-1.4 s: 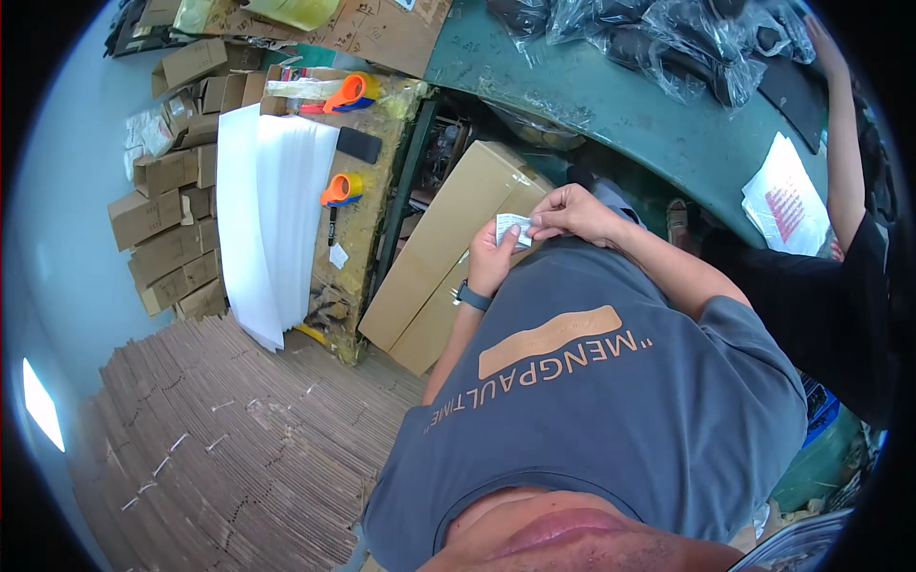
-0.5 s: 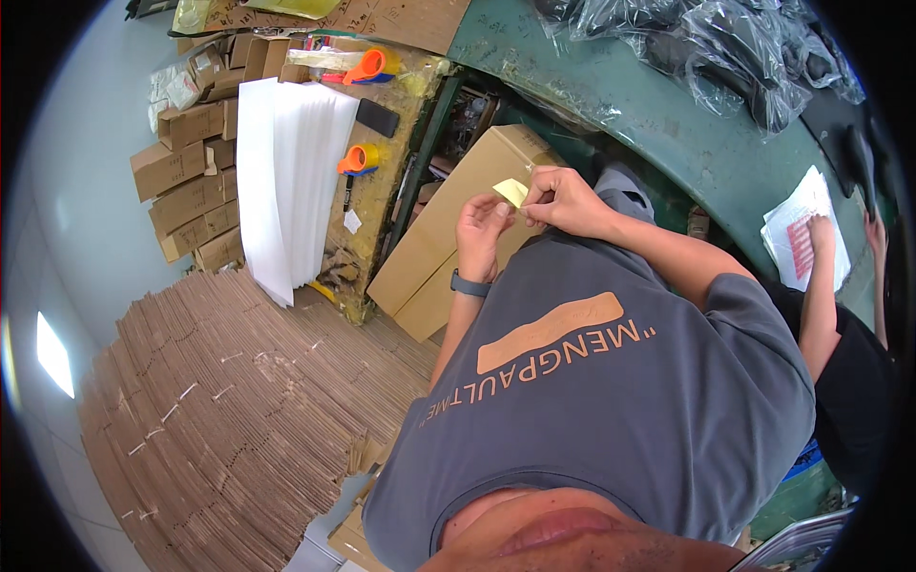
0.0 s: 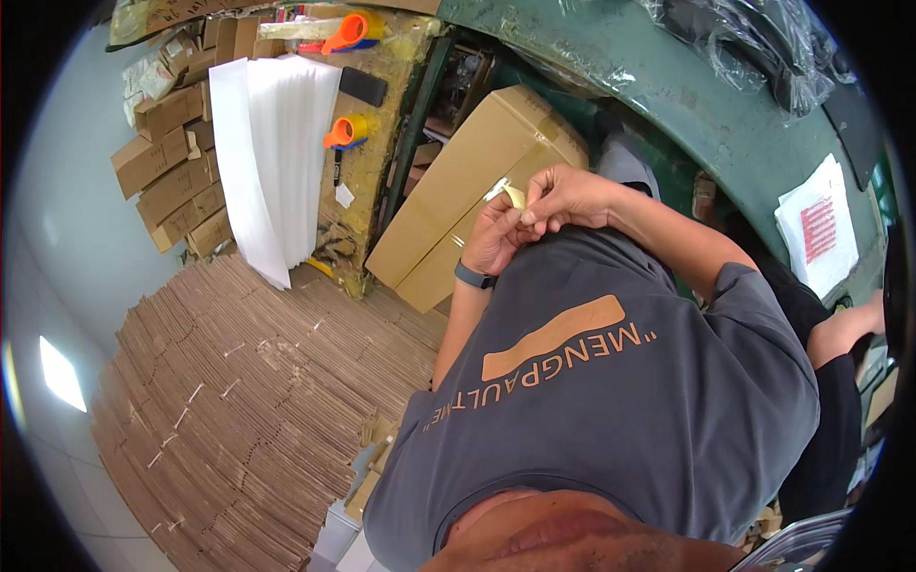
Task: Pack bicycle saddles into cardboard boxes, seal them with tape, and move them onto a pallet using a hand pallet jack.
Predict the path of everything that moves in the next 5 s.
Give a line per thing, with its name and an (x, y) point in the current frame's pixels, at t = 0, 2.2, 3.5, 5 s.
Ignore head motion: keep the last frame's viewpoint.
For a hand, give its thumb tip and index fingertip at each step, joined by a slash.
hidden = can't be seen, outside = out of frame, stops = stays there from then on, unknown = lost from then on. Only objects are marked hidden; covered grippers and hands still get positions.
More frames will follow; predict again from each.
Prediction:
sealed long cardboard box: (464, 193) (502, 207) (506, 258) (549, 475)
left hand: (513, 208)/(523, 200) (375, 286)/(387, 290) (499, 360)/(517, 353) (603, 491)/(614, 481)
right hand: (527, 214)/(532, 212) (545, 109)/(549, 124) (240, 299)/(253, 273) (484, 481)/(487, 470)

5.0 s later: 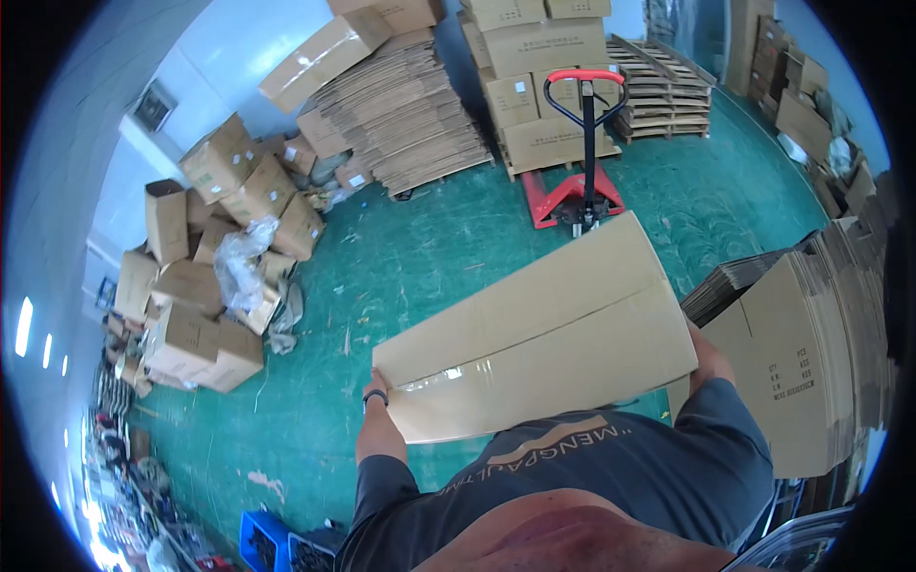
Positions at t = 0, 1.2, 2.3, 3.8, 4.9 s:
sealed long cardboard box: (532, 337) (462, 165) (547, 134) (573, 146) (573, 146)
red hand pallet jack: (577, 189) (577, 189) (577, 189) (577, 189) (563, 154)
left hand: (371, 362)/(372, 378) (362, 193)/(364, 205) (487, 140)/(478, 143) (488, 164)/(485, 175) (569, 96)/(563, 89)
right hand: (669, 245)/(658, 254) (526, 125)/(529, 141) (604, 126)/(610, 138) (531, 171)/(534, 185) (614, 75)/(616, 79)

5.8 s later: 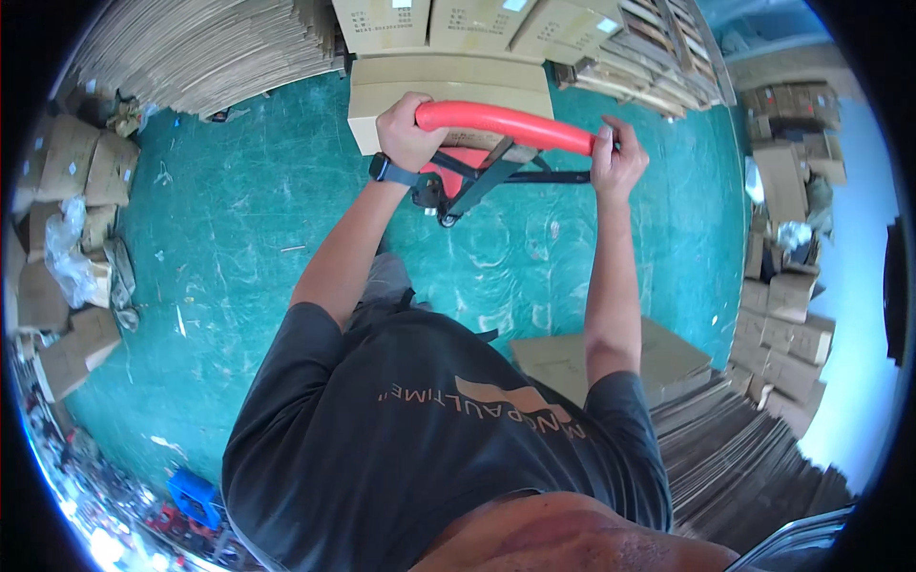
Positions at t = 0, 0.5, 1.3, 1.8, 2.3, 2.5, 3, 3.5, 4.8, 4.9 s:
red hand pallet jack: (455, 177) (458, 194) (543, 478) stops
foldable brown cardboard carton: hidden hidden (545, 484) (545, 484) (533, 525) (537, 538) (600, 554) (548, 533) (571, 548) (569, 546)
left hand: (450, 112)/(434, 103) (438, 125)/(432, 110) (556, 470)/(588, 455) (574, 508)/(598, 496) (555, 571)/(565, 565) outside outside (533, 530)/(536, 525) outside outside/(566, 570)
right hand: (603, 125)/(605, 120) (601, 193)/(629, 193) (374, 469)/(370, 462) (405, 520)/(403, 514) (442, 557)/(438, 552) (467, 567)/(463, 562) outside outside outside/(614, 571) (614, 569)/(613, 564)

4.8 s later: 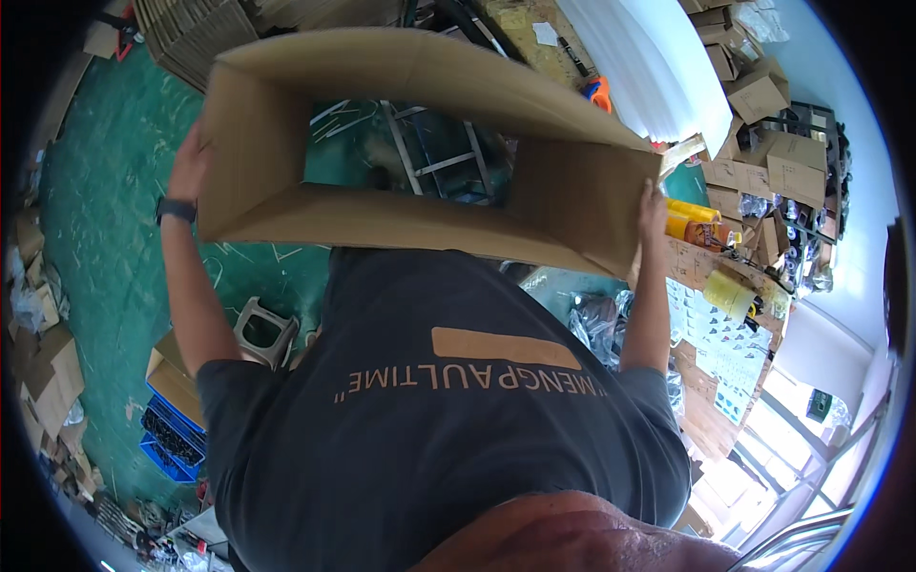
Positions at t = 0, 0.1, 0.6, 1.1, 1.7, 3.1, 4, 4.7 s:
foldable brown cardboard carton: (426, 150) (422, 150) (428, 152) (435, 134) (438, 147) (437, 149) (386, 49) (449, 123)
orange and blue tape dispenser: hidden (642, 169) (642, 169) (642, 169) (645, 177) (417, 216) (327, 61) (382, 67)
left hand: (206, 147)/(200, 116) (232, 127)/(230, 88) (339, 186)/(343, 148) (358, 115)/(380, 64) (415, 112)/(429, 67) (444, 126)/(482, 77) (261, 43)/(289, 24) (334, 37)/(312, 57)
right hand: (635, 180)/(634, 184) (620, 165)/(614, 166) (523, 192)/(551, 170) (535, 105)/(543, 98) (630, 174)/(639, 177) (405, 223)/(424, 223) (359, 115)/(341, 70) (399, 105)/(392, 81)

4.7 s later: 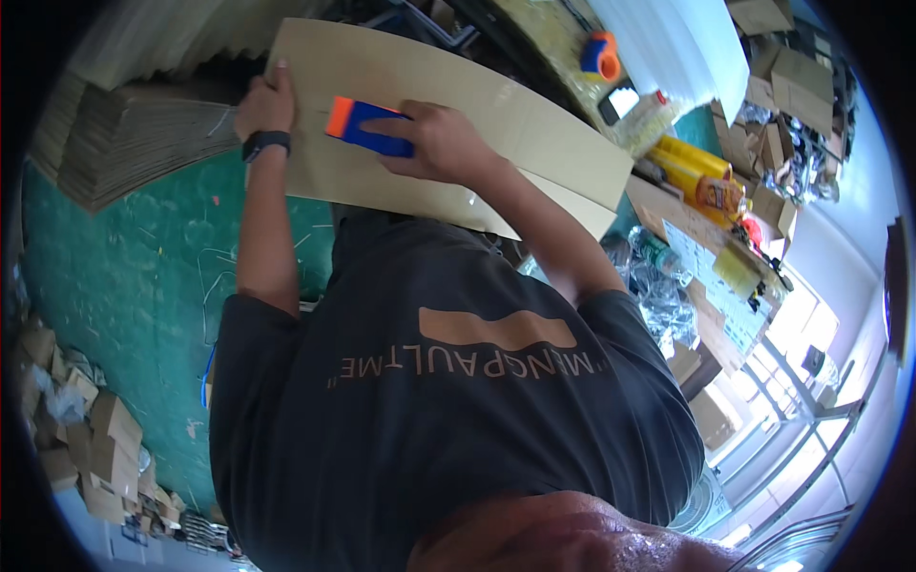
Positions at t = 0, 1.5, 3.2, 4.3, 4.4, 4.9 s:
foldable brown cardboard carton: (451, 129) (480, 148) (515, 123) (523, 125) stops
orange and blue tape dispenser: (369, 127) (656, 134) (648, 134) stops
black saddle in plastic bag: hidden hidden (552, 311) (573, 316) (580, 299) (380, 53)
black saddle in plastic bag: hidden hidden hidden (562, 303) (572, 307) (442, 121)
left hand: (283, 62)/(264, 85) (399, 99)/(349, 76) (462, 131)/(456, 134) (574, 322)/(583, 294) (582, 303)/(591, 272) (371, 86)/(357, 65)
right hand: (400, 156)/(383, 127) (630, 137)/(647, 126) (554, 318)/(552, 338) (579, 333)/(580, 334) (591, 330)/(585, 325) (505, 122)/(501, 117)

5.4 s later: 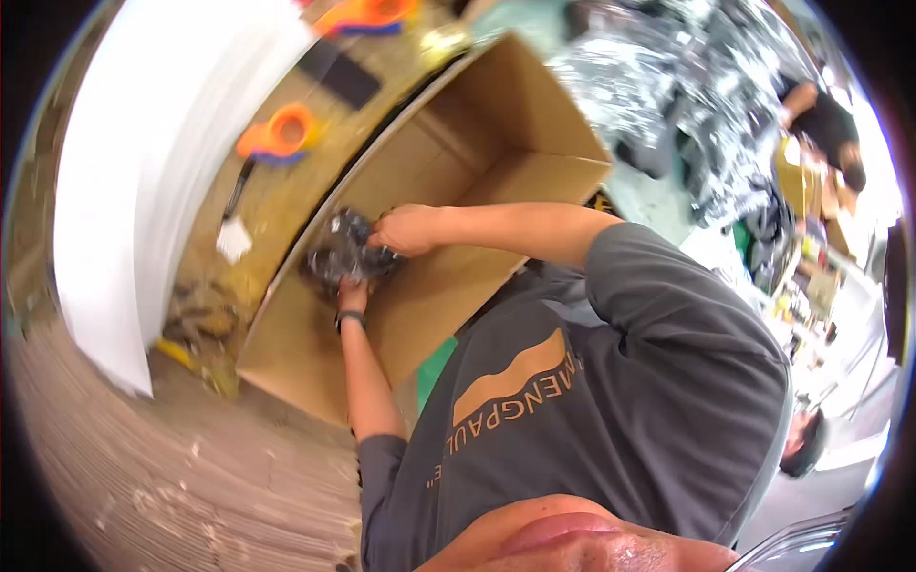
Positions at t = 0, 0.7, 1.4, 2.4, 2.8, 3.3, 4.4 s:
black saddle in plastic bag: (372, 252) (364, 233) (364, 233) (364, 233) (364, 233) (364, 233) hidden
black bicycle saddle: hidden (638, 140) (664, 130) (653, 189) (458, 182) (386, 194) hidden
clear plastic bag: hidden (582, 71) (696, 85) (653, 202) (460, 189) (387, 192) hidden
black saddle in plastic bag: hidden hidden (730, 208) (679, 198) (673, 112) (433, 154) hidden
black saddle in plastic bag: hidden (648, 62) (648, 62) (648, 62) (648, 62) (648, 62) (633, 120)
left hand: (365, 277)/(352, 268) (614, 120)/(609, 99) (699, 100)/(691, 101) (664, 272)/(642, 236) (469, 231)/(455, 219) (412, 205)/(411, 207) (605, 134)/(638, 108)
right hand: (397, 247)/(376, 245) (659, 146)/(657, 129) (668, 172)/(675, 138) (670, 222)/(687, 196) (679, 194)/(650, 160) (431, 168)/(428, 162) (630, 131)/(626, 118)

